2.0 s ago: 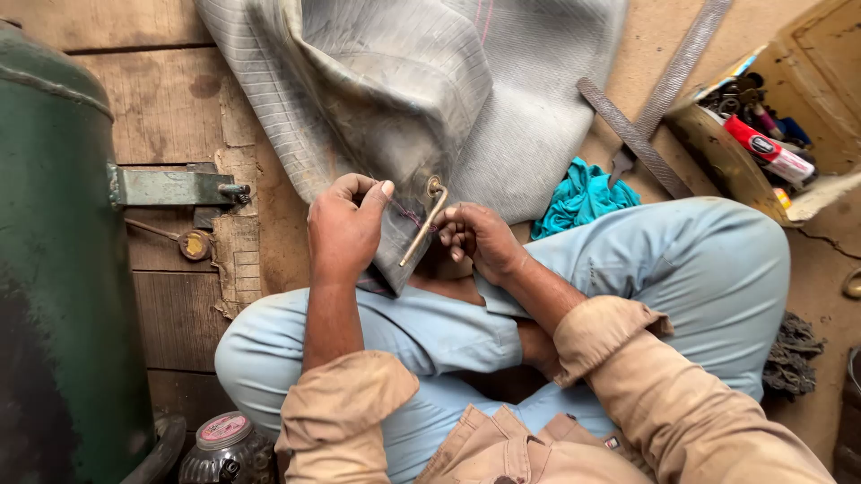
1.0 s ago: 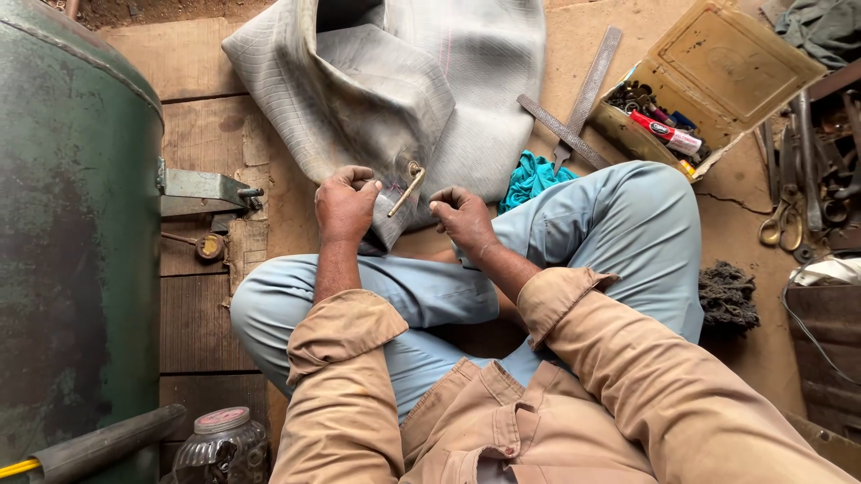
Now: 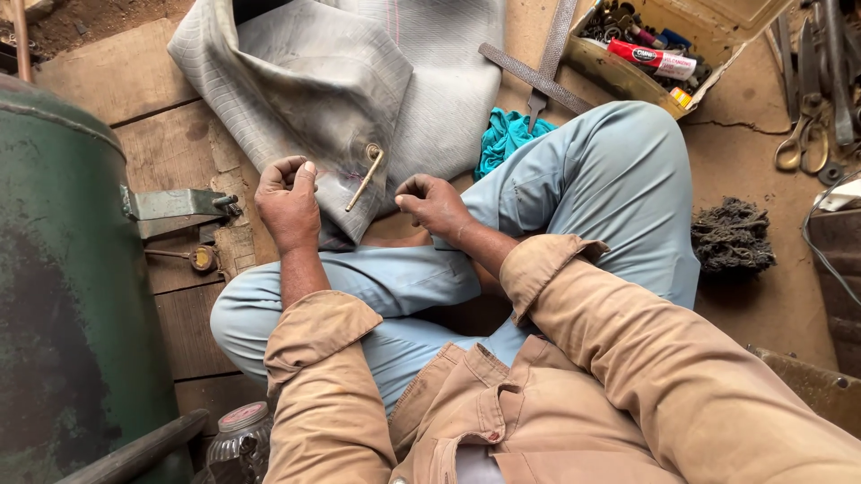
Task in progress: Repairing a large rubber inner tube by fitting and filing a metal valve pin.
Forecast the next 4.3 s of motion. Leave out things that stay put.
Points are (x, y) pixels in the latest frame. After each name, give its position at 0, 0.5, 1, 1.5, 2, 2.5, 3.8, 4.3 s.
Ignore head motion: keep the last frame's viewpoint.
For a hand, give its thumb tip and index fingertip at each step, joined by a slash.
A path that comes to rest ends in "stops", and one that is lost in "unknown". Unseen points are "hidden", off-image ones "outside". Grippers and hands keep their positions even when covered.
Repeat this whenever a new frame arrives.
grey rubber inner tube with brass valve: (352, 87) (352, 87) (352, 87) (340, 87) (337, 90) (326, 94) (304, 112) (318, 110)
left hand: (309, 162)/(303, 160) (317, 164)/(312, 161) (324, 166)/(319, 162) (350, 190)/(347, 181) (354, 188)/(353, 182) (357, 191)/(355, 190) (345, 220)/(344, 224) (371, 232)/(358, 216)
right hand: (398, 199)/(398, 197) (366, 184)/(369, 179) (373, 182)/(373, 181) (377, 176)/(378, 178) (374, 188)/(375, 191) (375, 182)/(373, 185) (419, 149)/(407, 166) (393, 196)/(394, 202)

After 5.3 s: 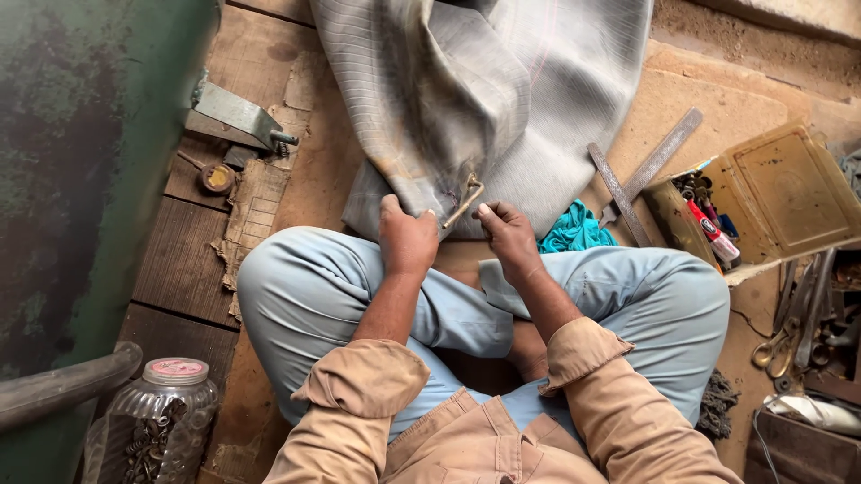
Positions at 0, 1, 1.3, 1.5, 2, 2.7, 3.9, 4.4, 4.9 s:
left hand: (428, 210)/(406, 201) (426, 213)/(407, 205) (453, 217)/(380, 185) (461, 214)/(375, 164) (467, 215)/(395, 164) (454, 226)/(431, 188) (486, 248)/(477, 254) (447, 245)/(443, 242) (427, 260)/(435, 239)
right hand: (481, 208)/(475, 217) (461, 228)/(461, 228) (456, 240)/(455, 233) (463, 236)/(462, 227) (458, 246)/(459, 237) (498, 222)/(496, 205) (486, 231)/(476, 235) (475, 226)/(471, 230) (454, 220)/(450, 224)

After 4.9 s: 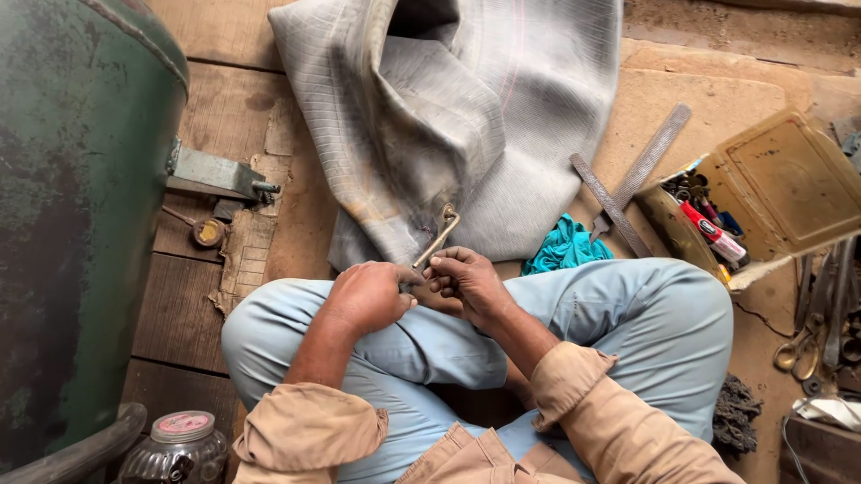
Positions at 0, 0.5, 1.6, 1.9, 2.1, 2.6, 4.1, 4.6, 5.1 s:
grey rubber inner tube with brass valve: (451, 121) (438, 127) (435, 135) (439, 138) (440, 133) (437, 125) (436, 116) (431, 117) (426, 117)
left hand: (412, 305)/(419, 281) (414, 279)/(412, 270) (408, 270)/(403, 269) (405, 264)/(404, 267) (408, 265)/(409, 262) (406, 268)/(409, 266) (399, 271)/(413, 263) stops
right hand: (437, 258)/(435, 260) (436, 264)/(436, 267) (435, 259)/(432, 265) (436, 257)/(433, 262) (445, 254)/(443, 253) (430, 258)/(433, 266) (429, 246)/(442, 240) (441, 235)/(445, 241) (441, 223)/(446, 230)

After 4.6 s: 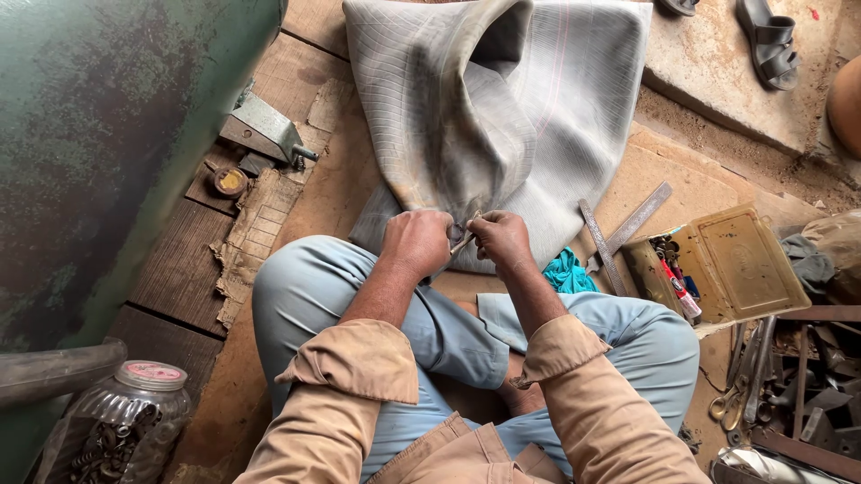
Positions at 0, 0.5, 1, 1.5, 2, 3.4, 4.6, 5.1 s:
grey rubber inner tube with brass valve: (487, 121) (489, 116) (489, 125) (489, 122) (491, 131) (512, 135) (509, 138) (500, 132)
left hand: (436, 239)/(444, 237) (436, 239)/(445, 238) (445, 227)/(446, 228) (450, 224)/(449, 226) (460, 232)/(454, 225) (460, 227)/(465, 225) (464, 230)/(456, 228) (459, 225)/(458, 224)
right hand: (471, 222)/(470, 231) (474, 212)/(474, 221) (489, 201)/(484, 203) (489, 191)/(488, 195) (475, 250)/(477, 243) (484, 247)/(477, 242) (476, 254)/(471, 251) (477, 246)/(473, 244)

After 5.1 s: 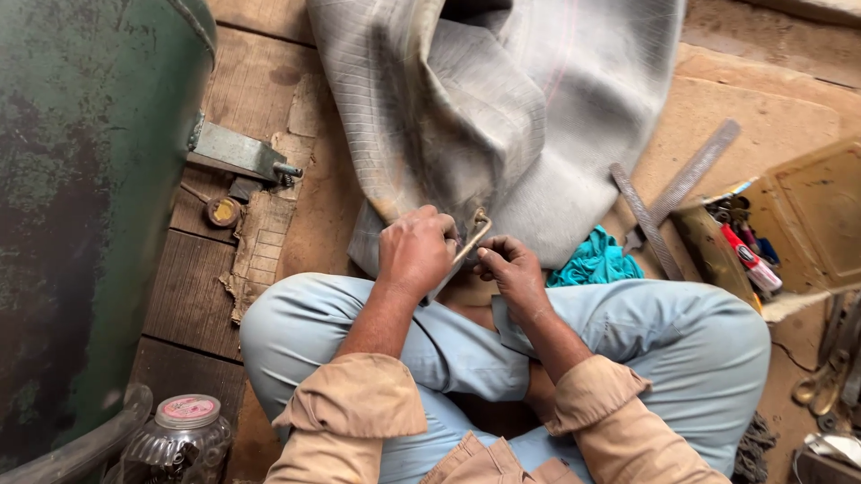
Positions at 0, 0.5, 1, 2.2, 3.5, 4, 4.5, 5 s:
grey rubber inner tube with brass valve: (484, 118) (484, 131) (484, 135) (482, 140) (482, 144) stops
right hand: (482, 251)/(479, 246) (477, 252)/(474, 249) (472, 252)/(471, 249) (471, 254)/(468, 252) (474, 254)/(472, 251) (472, 254)/(469, 251) (471, 256)/(466, 254) (469, 258)/(463, 256)

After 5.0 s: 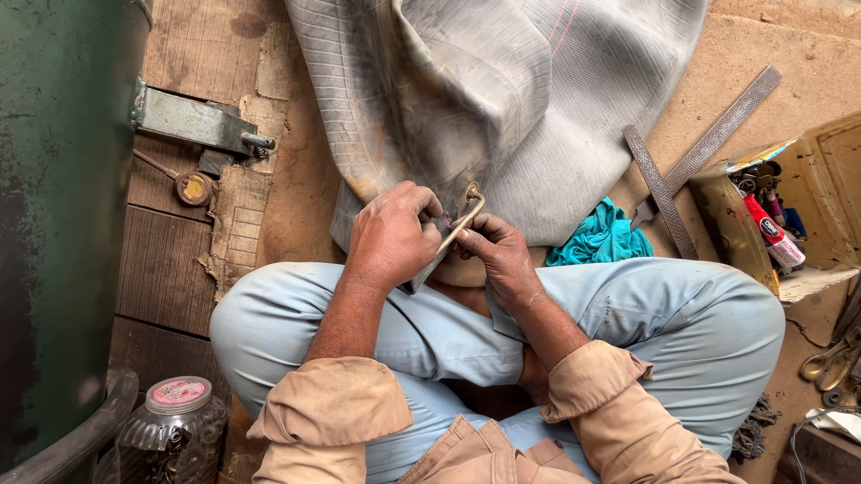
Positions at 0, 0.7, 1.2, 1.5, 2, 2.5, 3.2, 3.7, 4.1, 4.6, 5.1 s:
grey rubber inner tube with brass valve: (478, 105) (454, 85) (454, 85) (454, 85) (454, 85) (459, 66) (484, 76) (484, 74) (487, 68) (473, 58) (493, 97)
thin metal needle with thread: hidden hidden hidden hidden hidden hidden (523, 196) (526, 186) (496, 216) (457, 254) hidden
left hand: (429, 222)/(434, 216) (420, 201)/(411, 207) (388, 202)/(381, 208) (373, 201)/(370, 200) (306, 162)/(305, 156) (403, 212)/(396, 201) (365, 175)/(384, 164) (372, 173)/(391, 162) (376, 173)/(390, 160) (380, 164)/(397, 157) (439, 264)/(444, 244)
right hand: (463, 234)/(456, 230) (499, 209)/(497, 201) (427, 214)/(421, 199) (443, 199)/(439, 192) (390, 301)/(388, 300) (496, 241)/(490, 238) (524, 208)/(517, 205) (517, 205)/(510, 201) (461, 258)/(459, 251) (486, 255)/(478, 250) (484, 261)/(481, 253)

